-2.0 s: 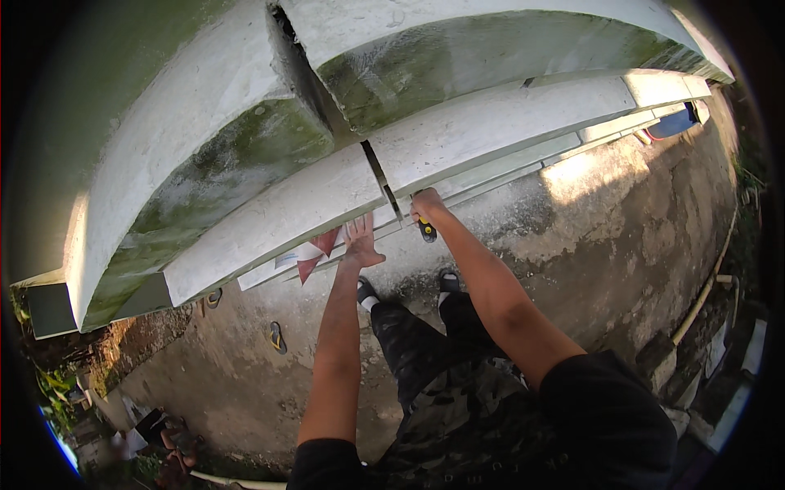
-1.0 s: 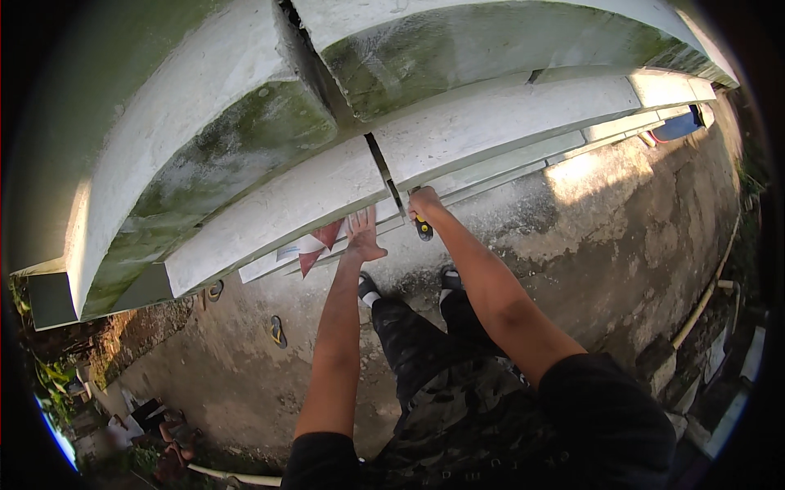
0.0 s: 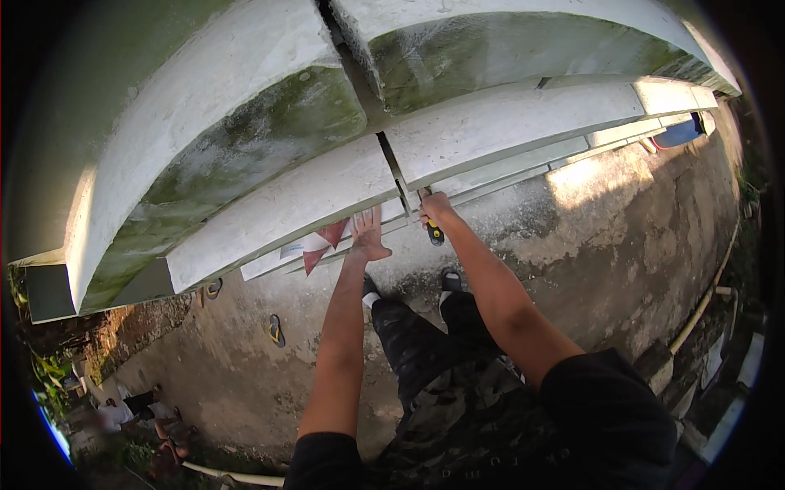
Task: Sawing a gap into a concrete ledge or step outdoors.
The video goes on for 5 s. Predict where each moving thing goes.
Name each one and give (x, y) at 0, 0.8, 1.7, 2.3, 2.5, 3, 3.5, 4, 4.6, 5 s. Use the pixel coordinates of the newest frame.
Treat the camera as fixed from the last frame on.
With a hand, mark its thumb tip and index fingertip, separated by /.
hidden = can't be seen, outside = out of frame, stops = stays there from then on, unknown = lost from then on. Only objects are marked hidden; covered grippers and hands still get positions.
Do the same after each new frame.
left hand: (387, 253)/(373, 204) (385, 254)/(372, 204) (406, 242)/(396, 190) (384, 254)/(370, 205) stops

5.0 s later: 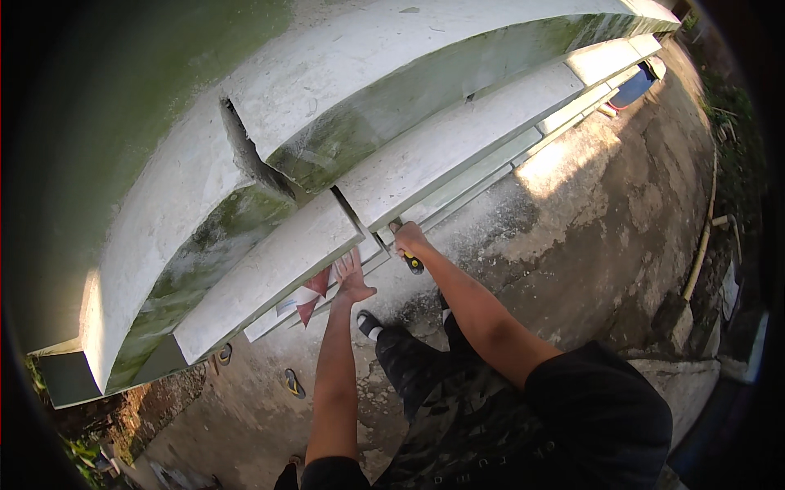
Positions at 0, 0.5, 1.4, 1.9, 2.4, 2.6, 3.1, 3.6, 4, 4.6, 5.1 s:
putty knife with black and yellow handle: (407, 250) (416, 245) (410, 248) (430, 239) (435, 239) (444, 244) (445, 241) (434, 238) (433, 233) (434, 229) (435, 236)
right hand: (388, 227)/(393, 243) (399, 220)/(405, 237) (396, 226)/(402, 238) (414, 216)/(419, 231) (417, 238)/(428, 234) (435, 251)/(434, 222) (438, 246)/(436, 215) (429, 241)/(424, 217) (424, 229)/(425, 230) (425, 225)/(427, 227) (429, 244)/(425, 220)

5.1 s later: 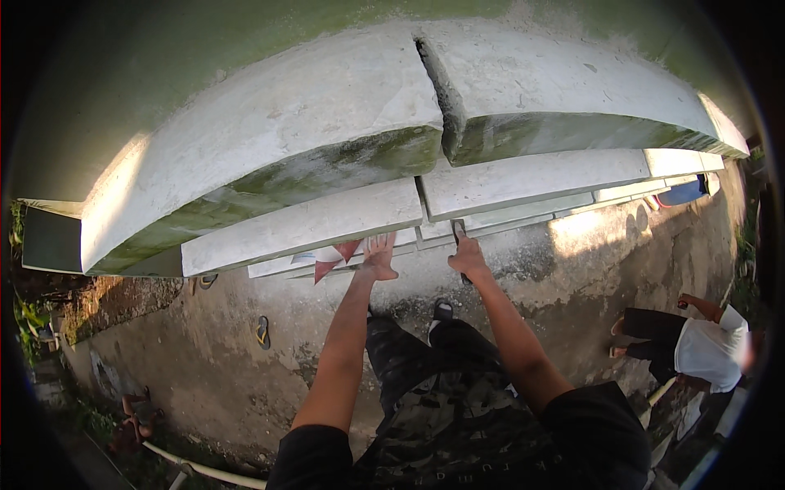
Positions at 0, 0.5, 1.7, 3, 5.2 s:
putty knife with black and yellow handle: (462, 250) (453, 252) (451, 251) (529, 316) (499, 285)
right hand: (455, 254)/(459, 231) (452, 260)/(450, 239) (448, 255)/(448, 250) (523, 323)/(529, 303) (486, 274)/(490, 281)

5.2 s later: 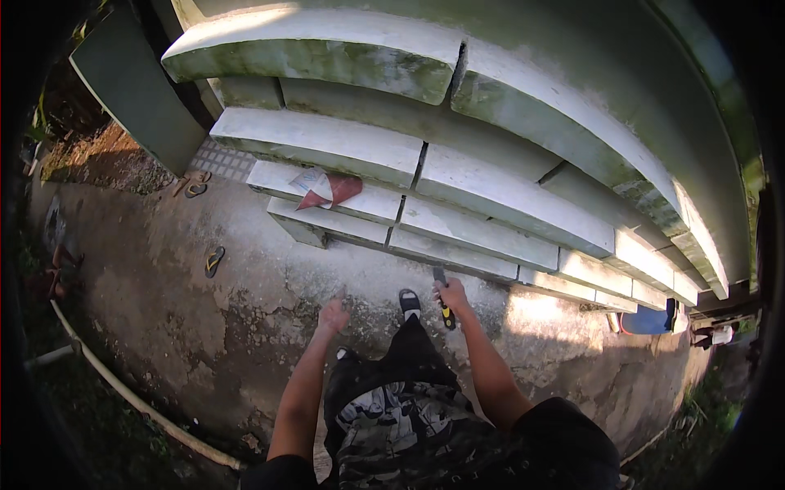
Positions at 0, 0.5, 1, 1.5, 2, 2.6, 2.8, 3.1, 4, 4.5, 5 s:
putty knife with black and yellow handle: (444, 298) (431, 240) (433, 240) (430, 237) (434, 241) (432, 248) (433, 249) (427, 244) (432, 247) (412, 247) (412, 313)
left hand: (349, 307)/(341, 289) (397, 267)/(394, 248) (398, 259)/(398, 241) (384, 234)/(385, 214) (385, 234)/(384, 214) (383, 238)/(384, 216) (382, 238)/(384, 215) (383, 240)/(381, 218) (382, 240)/(384, 217) (370, 234)/(381, 215) (369, 227)/(387, 214)
right hand: (437, 282)/(438, 290) (416, 222)/(421, 234) (416, 222)/(423, 234) (414, 219)/(420, 230) (415, 224)/(421, 235) (416, 227)/(421, 240) (416, 228)/(420, 240) (410, 221)/(417, 236) (413, 228)/(422, 243) (407, 242)/(408, 244) (412, 295)/(409, 298)

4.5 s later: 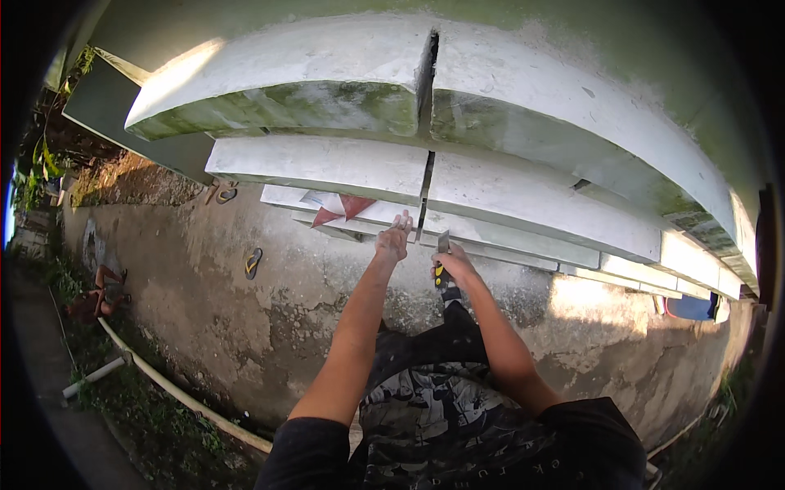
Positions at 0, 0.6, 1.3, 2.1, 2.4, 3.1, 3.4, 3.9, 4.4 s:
putty knife with black and yellow handle: (440, 260) (442, 326) (470, 270) (461, 264) (457, 256) (463, 259) (464, 259) (460, 259) (459, 250)
left hand: (398, 243)/(409, 220) (395, 236)/(414, 220) (409, 260)/(432, 242) (399, 241)/(427, 223) (401, 249)/(435, 226) (402, 245)/(436, 230) (404, 243)/(437, 230) (403, 235)/(435, 228) (405, 235)/(437, 229)
right hand: (434, 255)/(436, 256) (442, 308)/(440, 309) (461, 270)/(468, 265) (453, 264)/(475, 251) (450, 257)/(475, 248) (458, 257)/(477, 245) (457, 264)/(478, 248) (453, 262)/(475, 246) (453, 254)/(472, 240)

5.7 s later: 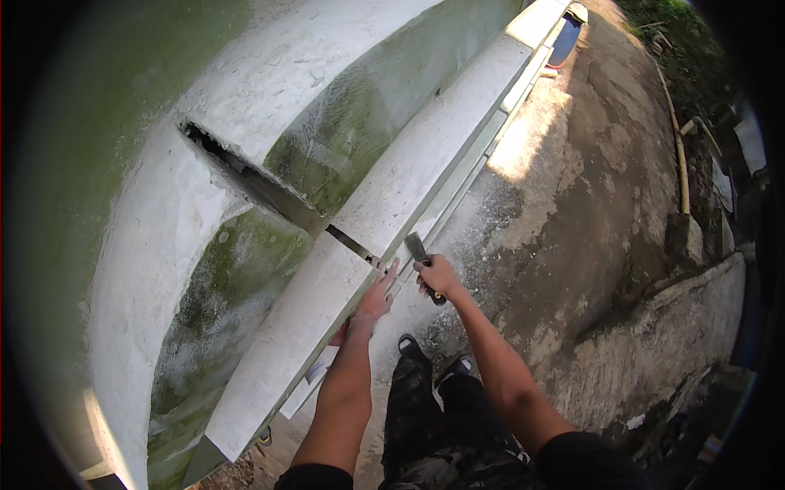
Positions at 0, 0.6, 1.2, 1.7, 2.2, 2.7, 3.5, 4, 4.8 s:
putty knife with black and yellow handle: (426, 269) (428, 265) (436, 270) (436, 254) (435, 256) (440, 256) (437, 259) (448, 251) (436, 265)
right hand: (416, 266)/(418, 272) (413, 247)/(418, 266) (426, 249)/(430, 270) (426, 237)/(429, 260) (428, 233)/(428, 254) (432, 235)/(435, 257) (428, 232)/(428, 246) (433, 227)/(436, 243) (423, 236)/(425, 254)

